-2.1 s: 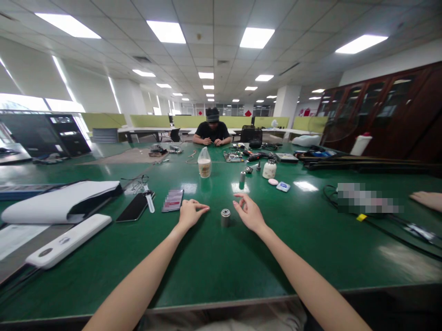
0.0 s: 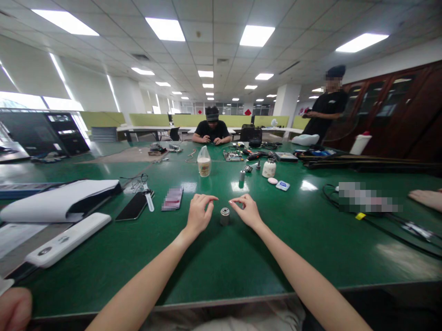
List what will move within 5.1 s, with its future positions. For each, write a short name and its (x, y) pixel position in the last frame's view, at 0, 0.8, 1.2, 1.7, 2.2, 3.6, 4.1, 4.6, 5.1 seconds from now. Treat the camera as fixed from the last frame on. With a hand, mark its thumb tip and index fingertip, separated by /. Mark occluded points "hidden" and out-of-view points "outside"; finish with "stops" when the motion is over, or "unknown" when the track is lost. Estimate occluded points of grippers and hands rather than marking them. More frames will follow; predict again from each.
tiny metal screw: (229, 201) (235, 204) (224, 208) (227, 209) (210, 205) hidden (223, 207) (233, 201) (233, 208)
left hand: (212, 202)/(218, 201) (213, 203)/(218, 204) (214, 204)/(219, 204) (226, 211)/(226, 209) (209, 205)/(208, 205) (225, 209)/(228, 204) (212, 203)/(218, 205) stops
right hand: (231, 203)/(230, 202) (236, 205)/(236, 203) (225, 210)/(224, 207) (240, 199)/(233, 196) (241, 202)/(234, 198) (239, 204)/(232, 201) (226, 209)/(223, 207) (235, 201)/(235, 201) (234, 207)/(237, 202)

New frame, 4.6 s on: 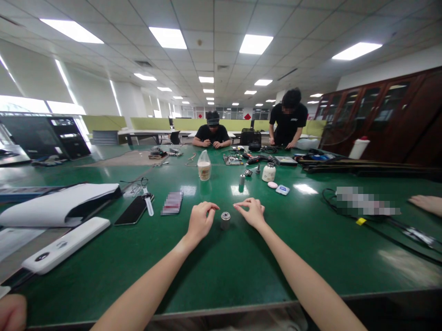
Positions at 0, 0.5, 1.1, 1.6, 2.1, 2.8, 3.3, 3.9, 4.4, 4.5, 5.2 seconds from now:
tiny metal screw: (233, 205) (233, 213) (224, 214) (223, 213) (227, 212) (224, 210) (222, 209) (229, 213) (227, 213) (228, 213) (224, 207)
left hand: (213, 209)/(219, 210) (213, 209)/(219, 210) (214, 210)/(219, 212) (215, 210)/(220, 212) (227, 215)/(228, 213) (209, 213)/(206, 206) (220, 209)/(221, 208) (228, 213)/(229, 212) (227, 214)/(228, 214) (226, 214)/(229, 214) (210, 203)/(212, 204)
right hand: (235, 206)/(235, 205) (234, 212)/(237, 206) (226, 214)/(225, 213) (224, 214)/(223, 213) (237, 205)/(232, 202) (238, 208)/(230, 204) (238, 208)/(230, 206) (237, 209)/(230, 206) (237, 209)/(230, 206) (237, 209)/(229, 206) (226, 207)/(225, 207)

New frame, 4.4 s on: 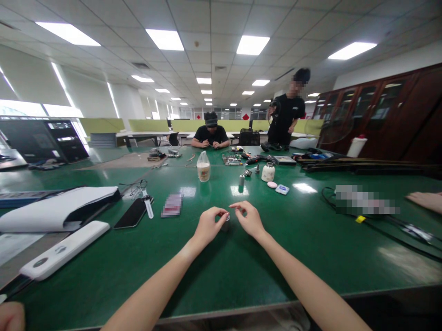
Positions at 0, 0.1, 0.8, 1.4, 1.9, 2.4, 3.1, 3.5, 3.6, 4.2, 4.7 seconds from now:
tiny metal screw: (228, 214) (228, 214) (224, 208) (225, 211) (225, 214) (222, 213) (221, 213) (226, 213) (225, 208) (210, 213) (225, 212)
left hand: (227, 215)/(229, 215) (227, 215)/(229, 215) (211, 204)/(213, 205) (213, 205)/(215, 207) (215, 207)/(216, 208) (216, 208)/(217, 209) (218, 210)/(221, 211) (225, 213)/(226, 213) (222, 208)/(223, 208) (209, 212)/(209, 212) (223, 212)/(225, 212)
right hand: (238, 210)/(230, 207) (237, 209)/(230, 207) (227, 208)/(225, 208) (233, 211)/(235, 206) (228, 213)/(226, 213) (225, 213)/(222, 214) (223, 214)/(220, 213) (236, 205)/(231, 203) stops

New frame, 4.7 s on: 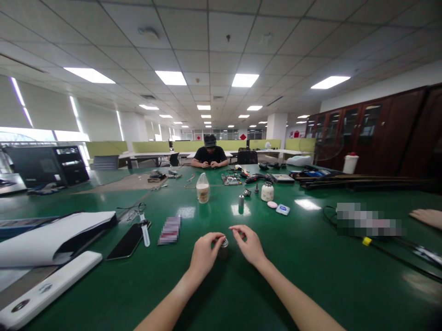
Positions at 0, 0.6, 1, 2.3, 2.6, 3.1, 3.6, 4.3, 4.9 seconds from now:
tiny metal screw: (225, 237) (223, 237) (222, 237) (227, 230) (221, 238) (221, 239) (225, 239) (211, 240) (220, 236)
left hand: (223, 238)/(225, 238) (217, 237)/(221, 232) (214, 234)/(217, 232) (211, 234)/(214, 235) (213, 235)/(216, 236) (215, 237)/(219, 237) (224, 241)/(225, 239) (210, 241)/(209, 239) (220, 237)/(221, 237)
right hand: (234, 231)/(229, 229) (230, 240)/(223, 237) (226, 241)/(222, 238) (229, 231)/(226, 232) (223, 236)/(220, 238) (222, 240)/(219, 241) (230, 226)/(229, 227) (228, 228)/(229, 228) (228, 229)/(229, 229)

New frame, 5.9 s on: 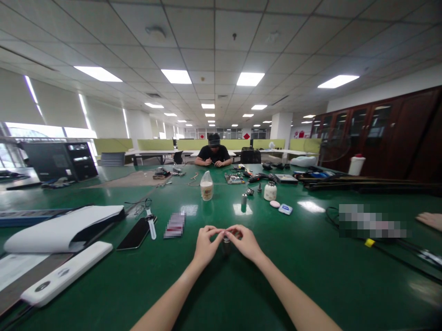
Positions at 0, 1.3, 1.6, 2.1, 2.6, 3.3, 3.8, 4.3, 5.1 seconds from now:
tiny metal screw: (227, 233) (232, 223) (223, 236) (224, 235) (226, 232) (213, 234) (227, 233) (229, 234) (232, 222)
left hand: (224, 232)/(225, 231) (217, 229)/(219, 229) (218, 231)/(219, 230) (220, 232)/(221, 231) (225, 233)/(227, 232) (213, 233)/(211, 233) (226, 234)/(227, 234) (227, 235)/(229, 234) (214, 227)/(213, 223)
right hand: (228, 232)/(227, 232) (234, 224)/(231, 224) (225, 236)/(222, 236) (226, 236)/(223, 235) (240, 222)/(236, 221) (238, 221)/(235, 221) (239, 223)/(235, 222) (236, 223)/(232, 223) (234, 224)/(233, 224)

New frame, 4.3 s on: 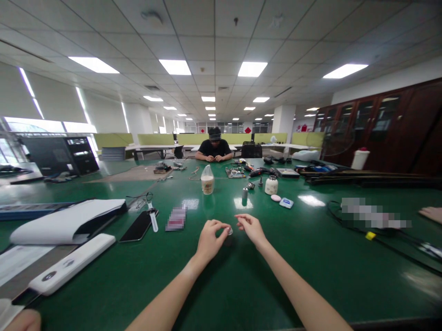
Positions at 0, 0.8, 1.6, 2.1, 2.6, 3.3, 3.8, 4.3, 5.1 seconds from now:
tiny metal screw: (230, 227) (233, 216) (236, 220) (226, 225) (220, 213) (224, 223) (231, 226) (225, 228) hidden
left hand: (229, 228)/(230, 227) (215, 220)/(214, 216) (214, 222)/(217, 220) (220, 224)/(221, 222) (218, 216)/(219, 214) (221, 225)/(223, 222) (228, 228)/(230, 226) (220, 224)/(222, 222) (212, 234)/(208, 238)
right hand: (237, 216)/(234, 217) (235, 217)/(234, 217) (237, 220)/(237, 221) (228, 227)/(226, 226) (237, 216)/(232, 218) (236, 218)/(231, 220) (236, 218)/(231, 220) (227, 229)/(225, 227) (237, 226)/(238, 222)

